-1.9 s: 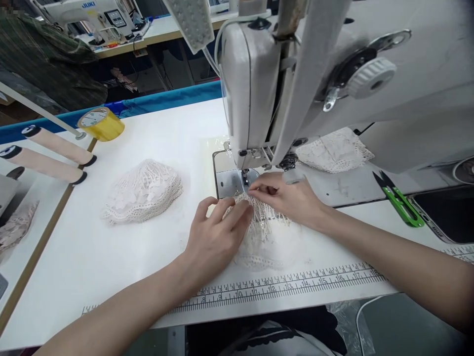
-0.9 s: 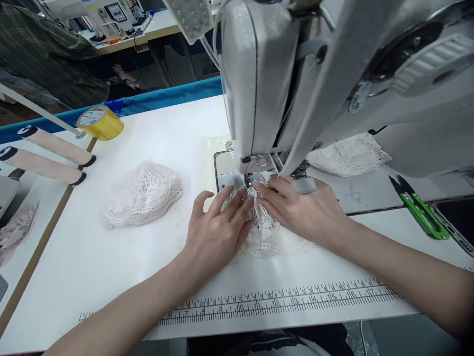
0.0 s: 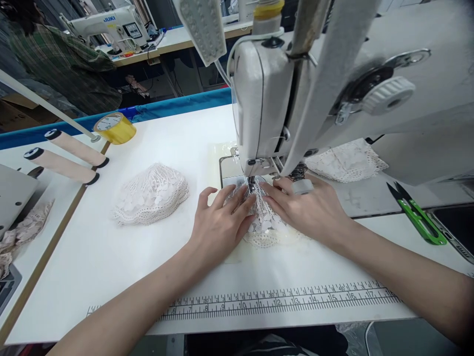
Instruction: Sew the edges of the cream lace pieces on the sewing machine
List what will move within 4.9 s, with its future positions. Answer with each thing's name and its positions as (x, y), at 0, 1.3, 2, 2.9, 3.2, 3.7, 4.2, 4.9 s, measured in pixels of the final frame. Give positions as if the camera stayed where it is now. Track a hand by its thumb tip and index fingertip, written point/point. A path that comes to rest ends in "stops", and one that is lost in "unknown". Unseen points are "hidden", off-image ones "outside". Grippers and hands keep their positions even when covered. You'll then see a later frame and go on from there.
cream lace piece: (262, 216) (265, 195) (261, 205) (257, 201) (258, 192) (257, 197) (254, 190) (254, 184)
left hand: (252, 211)/(256, 197) (257, 201)/(243, 217) (249, 227)/(263, 214) (245, 206)/(257, 195) (248, 193)/(253, 205) (257, 230)/(261, 210) (255, 216)/(258, 198) (252, 218)/(258, 201)
right hand: (269, 194)/(263, 184) (276, 193)/(267, 196) (286, 210)/(267, 219) (272, 196)/(260, 197) (265, 189)/(263, 197) (274, 202)/(262, 208) (271, 193)/(261, 196) (266, 204)/(257, 202)

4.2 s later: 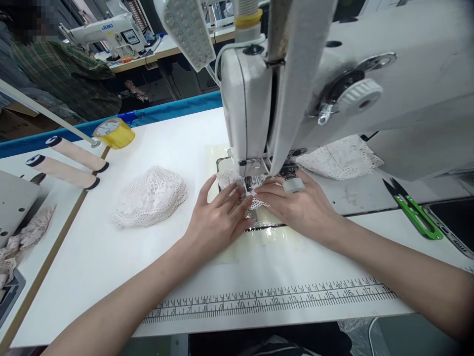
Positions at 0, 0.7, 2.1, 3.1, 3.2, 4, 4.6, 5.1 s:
cream lace piece: (250, 190) (249, 184) (243, 175) (244, 203) (250, 210) (257, 217) stops
left hand: (251, 216)/(254, 198) (249, 217)/(254, 201) (241, 199)/(249, 184) (243, 203)/(238, 192) (241, 203)/(243, 199) (253, 215)/(253, 197) stops
right hand: (267, 192)/(258, 196) (262, 203)/(254, 202) (260, 197)/(260, 195) (268, 196)/(258, 194) (268, 200)/(255, 200) (265, 200)/(259, 200) stops

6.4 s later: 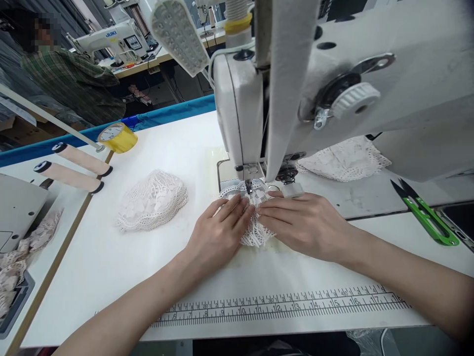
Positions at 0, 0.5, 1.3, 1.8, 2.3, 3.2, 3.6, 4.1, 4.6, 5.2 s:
cream lace piece: (255, 215) (252, 210) (249, 200) (246, 194) (244, 190) (216, 211) (222, 249) (241, 249) stops
left hand: (241, 224)/(255, 207) (240, 219)/(254, 204) (246, 219)/(254, 208) (249, 222)/(251, 208) (248, 214)/(249, 195) (255, 234)/(253, 220) (235, 211)/(229, 211) (242, 208)/(242, 212) (245, 214)/(245, 207) (243, 213)/(244, 207)
right hand: (269, 214)/(261, 221) (268, 207)/(257, 212) (268, 207)/(255, 208) (266, 209)/(259, 209) (259, 205)/(253, 197) (266, 212)/(249, 211) (268, 224)/(258, 228) (257, 215)/(255, 215) (262, 217)/(253, 220) (274, 201)/(267, 204)

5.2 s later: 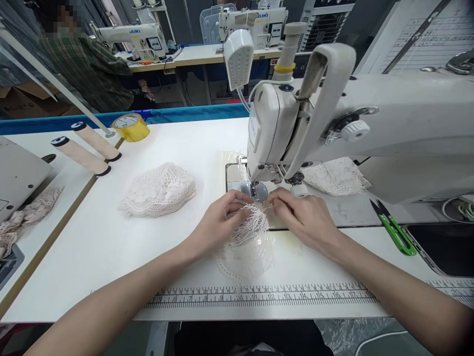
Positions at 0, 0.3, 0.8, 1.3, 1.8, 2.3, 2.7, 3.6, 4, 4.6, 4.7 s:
cream lace piece: (247, 240) (247, 240) (248, 243) (248, 244) (266, 235) (271, 239) (277, 241) (271, 243) (272, 246) (278, 242) (278, 244)
left hand: (252, 208)/(252, 204) (252, 209)/(253, 205) (256, 218)/(254, 207) (254, 217)/(254, 205) (250, 218)/(247, 216) (255, 220)/(260, 199) (262, 226)/(255, 203) (247, 214)/(252, 217) (247, 216)/(253, 219) (251, 216)/(260, 213) (251, 215)/(263, 211)
right hand: (278, 203)/(270, 206) (277, 198)/(273, 202) (266, 211)/(263, 219) (262, 218)/(249, 201) (275, 211)/(271, 212) (265, 218)/(260, 216) (261, 212)/(264, 213) (266, 219)/(260, 209) (267, 221)/(264, 216) (277, 225)/(269, 231) (277, 230)/(268, 234)

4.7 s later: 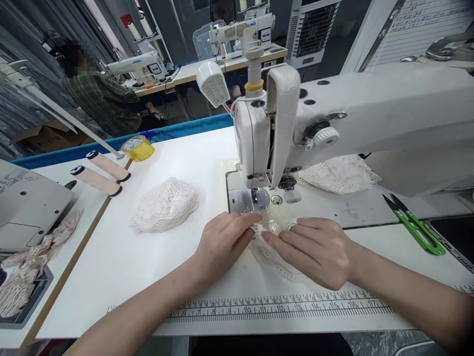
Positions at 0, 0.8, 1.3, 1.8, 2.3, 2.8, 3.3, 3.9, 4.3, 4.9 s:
cream lace piece: (278, 252) (280, 251) (279, 240) (281, 233) (280, 226) (280, 221) (279, 218) (274, 215) (272, 204) (270, 201)
left hand: (249, 224)/(260, 220) (256, 224)/(258, 218) (267, 236)/(265, 218) (268, 234)/(265, 211) (268, 233)/(264, 211) (265, 227)/(262, 205) (257, 222)/(262, 209) (257, 220)/(262, 216) (259, 231)/(261, 217) (255, 221)/(258, 210)
right hand: (276, 237)/(267, 243) (264, 211)/(262, 215) (268, 214)/(264, 205) (267, 209)/(265, 201) (269, 204)/(266, 195) (274, 198)/(277, 202) (272, 209)/(268, 213) (270, 215)/(265, 217) (274, 216)/(263, 218) (264, 215)/(260, 209)

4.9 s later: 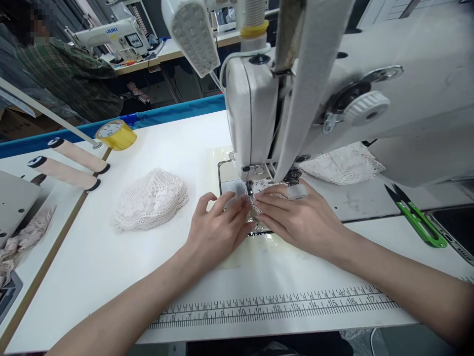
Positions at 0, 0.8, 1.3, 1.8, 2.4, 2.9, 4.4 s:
cream lace piece: (267, 194) (266, 195) (263, 195) (268, 209) (238, 200) (243, 203) (242, 202)
left hand: (250, 217)/(254, 205) (247, 210)/(251, 198) (248, 209)/(250, 197) (244, 214)/(237, 209) (243, 211)/(241, 192) (255, 224)/(255, 204) (247, 208)/(251, 195)
right hand: (261, 210)/(256, 203) (261, 206)/(255, 197) (263, 201)/(256, 191) (293, 186)/(277, 194) (280, 208)/(258, 208) (278, 205)/(259, 203) (261, 194)/(260, 199)

